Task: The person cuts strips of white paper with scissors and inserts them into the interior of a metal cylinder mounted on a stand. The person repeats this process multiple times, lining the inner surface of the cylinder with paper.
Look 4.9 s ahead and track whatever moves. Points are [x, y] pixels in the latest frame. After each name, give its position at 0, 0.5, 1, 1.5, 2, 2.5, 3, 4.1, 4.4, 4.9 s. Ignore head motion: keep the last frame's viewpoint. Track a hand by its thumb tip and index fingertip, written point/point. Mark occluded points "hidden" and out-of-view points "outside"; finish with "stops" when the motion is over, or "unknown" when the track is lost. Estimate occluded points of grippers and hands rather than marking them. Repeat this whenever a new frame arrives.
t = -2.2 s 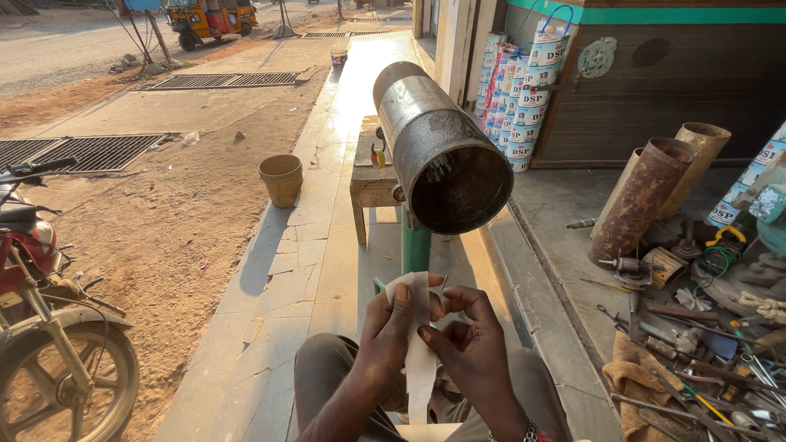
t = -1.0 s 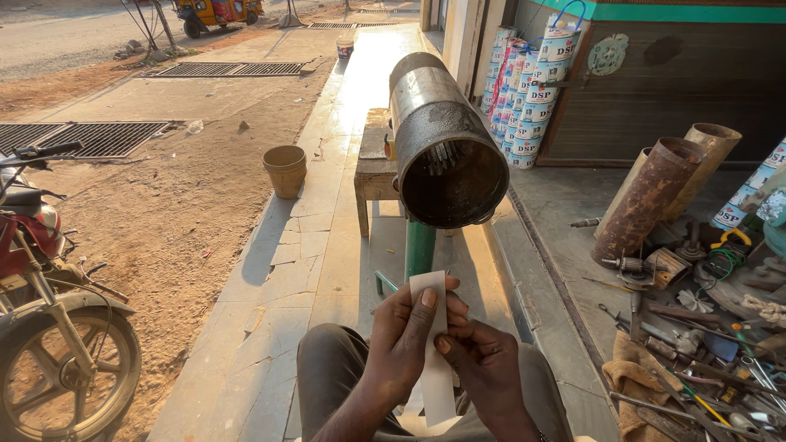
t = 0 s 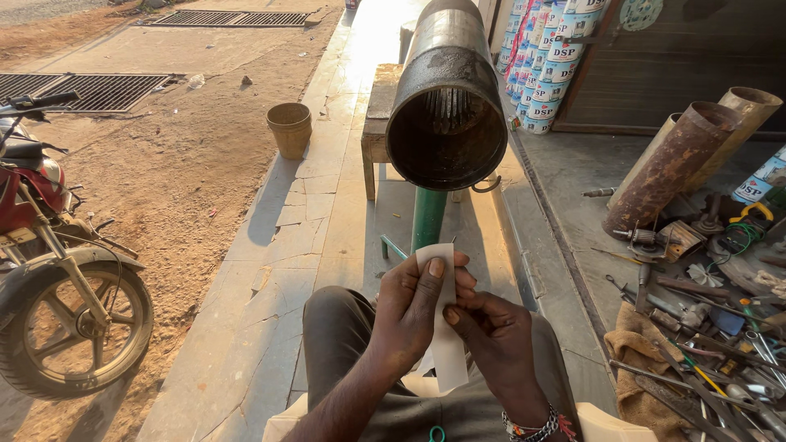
long white paper strip: [442, 362] [422, 352] [452, 346] [459, 358] [461, 378] [456, 375] [421, 395] [397, 405] [398, 401] [401, 398]
short white paper template strip: [443, 317] [415, 298] [438, 292] [439, 302] [446, 299] [451, 297] [413, 319] [380, 338] [360, 336] [357, 336]
left hand: [438, 261]/[465, 261] [394, 245]/[417, 246] [311, 280]/[259, 243] [326, 278]/[282, 233] [370, 301]/[324, 250] [398, 319]/[359, 258] [392, 297]/[415, 276] [337, 298]/[367, 288] [308, 296]/[335, 286] [306, 296]/[332, 285]
right hand: [451, 314]/[450, 300] [442, 329]/[438, 315] [471, 332]/[466, 323] [476, 339]/[471, 329] [482, 340]/[477, 330] [486, 339]/[481, 327] [451, 360]/[446, 347] [432, 372]/[427, 356] [428, 374]/[424, 361] [426, 375]/[424, 362]

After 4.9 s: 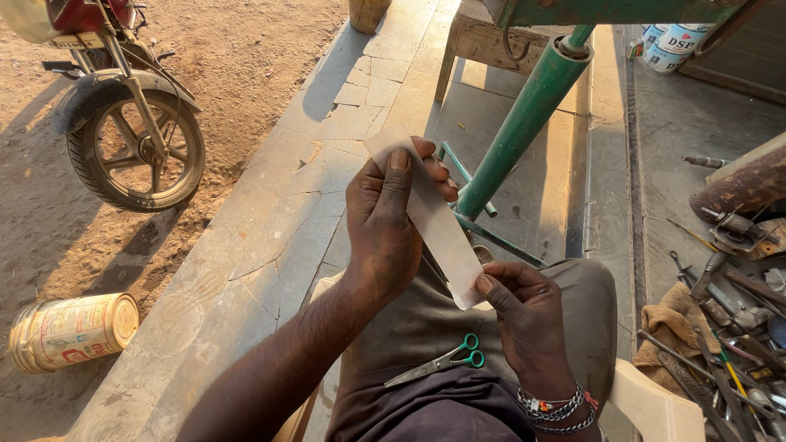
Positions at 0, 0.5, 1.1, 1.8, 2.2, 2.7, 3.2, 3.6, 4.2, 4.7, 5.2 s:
green-handled scissors: [442, 362] [442, 362] [442, 362] [442, 362] [447, 364] [452, 359] [423, 343] [394, 319] [392, 321] [396, 328] [424, 340]
long white paper strip: [464, 295] [413, 283] [465, 267] [495, 293] [486, 283] [452, 263] [436, 242] [406, 242] [412, 243] [660, 329] [660, 329]
short white paper template strip: [432, 221] [382, 282] [286, 265] [289, 276] [303, 277] [268, 321] [277, 314] [278, 319] [283, 317] [302, 311] [380, 286]
short white paper strip: hidden hidden hidden hidden hidden hidden hidden hidden hidden [325, 295] [395, 292]
left hand: [399, 158]/[428, 155] [395, 244]/[391, 225] [291, 258]/[272, 287] [297, 274]/[274, 307] [310, 269]/[295, 303] [342, 255]/[337, 286] [344, 242]/[339, 276] [335, 256]/[330, 291] [337, 258]/[339, 291] [342, 265]/[348, 292] [394, 283]/[389, 288]
right hand: [487, 282]/[486, 269] [426, 262]/[424, 256] [590, 297]/[573, 269] [515, 389]/[512, 377] [488, 377]/[471, 345] [483, 360]/[479, 349] [454, 404]/[435, 379] [415, 368]/[400, 347] [413, 373]/[401, 348] [412, 376]/[412, 358] [461, 361]/[454, 334]

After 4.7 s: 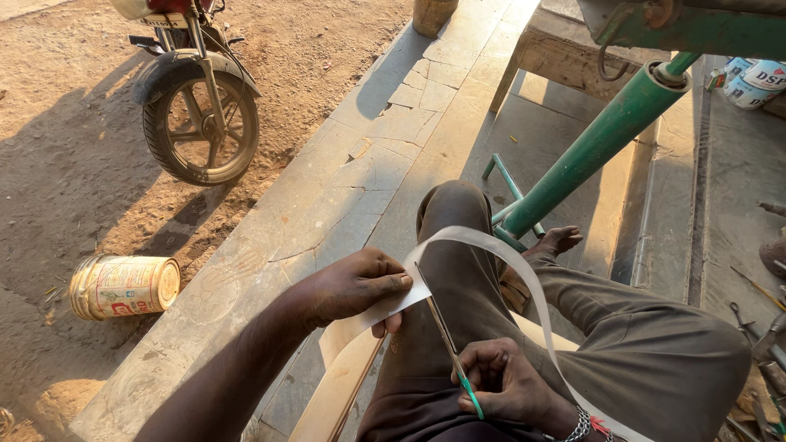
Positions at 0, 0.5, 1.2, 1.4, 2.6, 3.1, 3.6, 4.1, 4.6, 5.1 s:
green-handled scissors: [452, 351] [483, 371] [540, 389] [540, 389] [540, 389] [540, 389] [540, 389] hidden hidden hidden
short white paper template strip: [362, 319] [447, 308] [600, 238] [595, 235] hidden hidden outside outside outside outside
short white paper strip: [387, 307] [462, 317] [655, 305] [659, 312] [718, 341] outside hidden hidden hidden hidden
left hand: [409, 279]/[409, 306] [463, 307]/[455, 311] [640, 261]/[639, 238] [644, 260]/[646, 239] [556, 33]/outside [744, 57]/outside outside outside outside outside
right hand: [462, 405]/[461, 384] [516, 398]/[511, 368] [666, 278]/[640, 258] [669, 283]/[646, 269] [698, 283]/[714, 257] outside outside [755, 40]/outside [753, 57]/outside [765, 63]/outside

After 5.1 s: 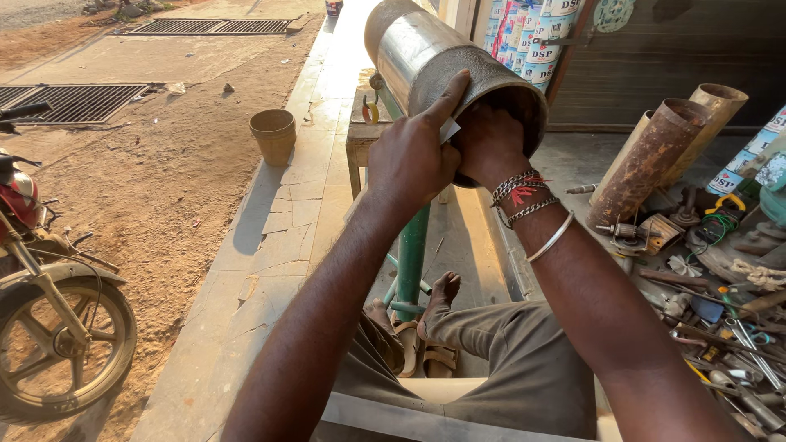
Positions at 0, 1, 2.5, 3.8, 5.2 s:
metal cylinder on a green swivel stand: [454, 83] [456, 87] [455, 88] [454, 106] [454, 106]
left hand: [438, 152]/[462, 70] [432, 161]/[458, 75] [429, 157]/[452, 73] [416, 194]/[449, 174] [358, 340]/[344, 274]
right hand: [448, 143]/[459, 125] [449, 144]/[454, 127] [474, 201]/[448, 168] [444, 249]/[446, 213] [446, 258]/[454, 239]

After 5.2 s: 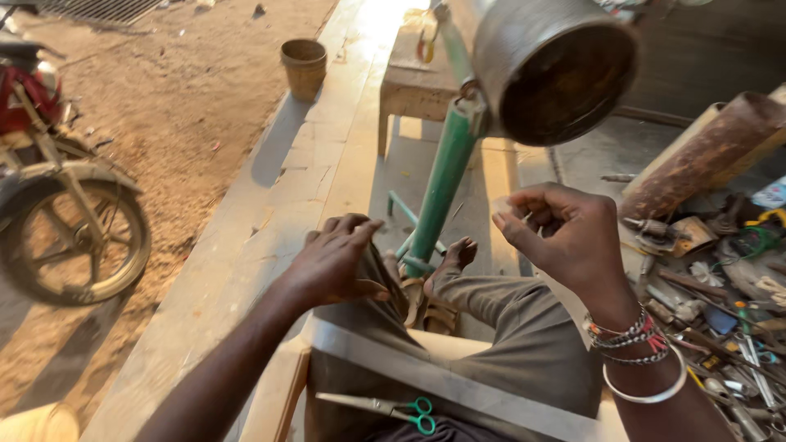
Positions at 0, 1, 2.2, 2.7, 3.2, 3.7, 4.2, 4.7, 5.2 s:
long white paper strip: [454, 387] [333, 342] [379, 387] [401, 395] [407, 400] [398, 390] [427, 400] [421, 337] [404, 355]
short white paper template strip: hidden hidden [363, 291] [367, 313] [368, 318] [345, 303] [341, 351] [277, 371] [278, 374]
left hand: [385, 286]/[381, 220] [290, 299]/[289, 287] [349, 262]/[381, 255] [349, 265]/[375, 253] [346, 265]/[375, 266] [291, 245]/[319, 245] [359, 313]/[349, 307] [348, 324]/[334, 353] [343, 327]/[329, 356]
right hand: [498, 218]/[509, 199] [324, 353]/[334, 323] [383, 301]/[379, 290] [383, 320]/[387, 324] [382, 323]/[383, 328] [386, 328]/[381, 317] [378, 332]/[375, 329] [411, 402]/[411, 393] [438, 439]/[434, 422]

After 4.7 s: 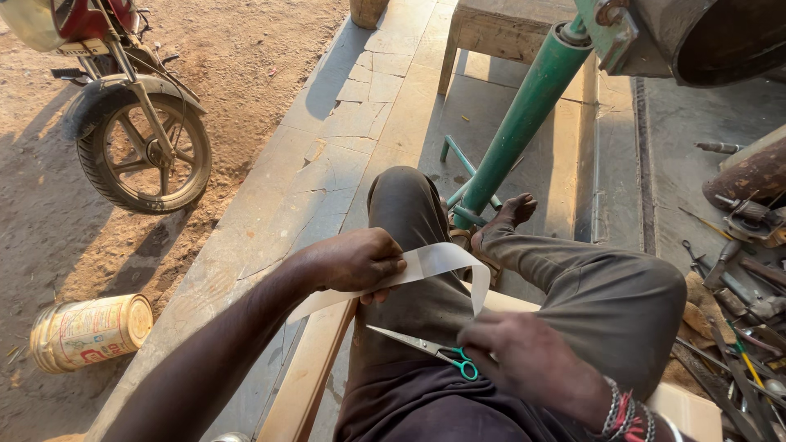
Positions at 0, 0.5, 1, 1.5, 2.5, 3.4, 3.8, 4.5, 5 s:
green-handled scissors: [430, 347] [439, 355] [467, 336] [461, 339] [446, 365] [446, 365] hidden hidden hidden
metal cylinder on a green swivel stand: [712, 32] [712, 32] [712, 32] [712, 32] [712, 32] [712, 32] outside outside outside
long white paper strip: [479, 285] [457, 301] [462, 293] [456, 294] [509, 347] stops
short white paper template strip: [332, 298] [331, 302] [355, 310] [352, 316] [446, 260] [602, 117] [680, 28] [673, 23] [670, 25]
short white paper strip: hidden hidden hidden hidden [465, 296] [736, 233] hidden hidden hidden
left hand: [406, 262]/[389, 289] [400, 264]/[383, 291] [414, 269]/[401, 295] [420, 276]/[409, 302] [482, 278]/[468, 272] [642, 151]/[678, 76] [695, 50]/outside [675, 45]/outside [663, 52]/outside
right hand: [463, 348]/[462, 339] [481, 386]/[478, 369] [497, 397]/[474, 377] [484, 393]/[465, 378] [498, 303]/[495, 278] [696, 156]/[712, 144] outside [640, 14]/outside [660, 7]/outside

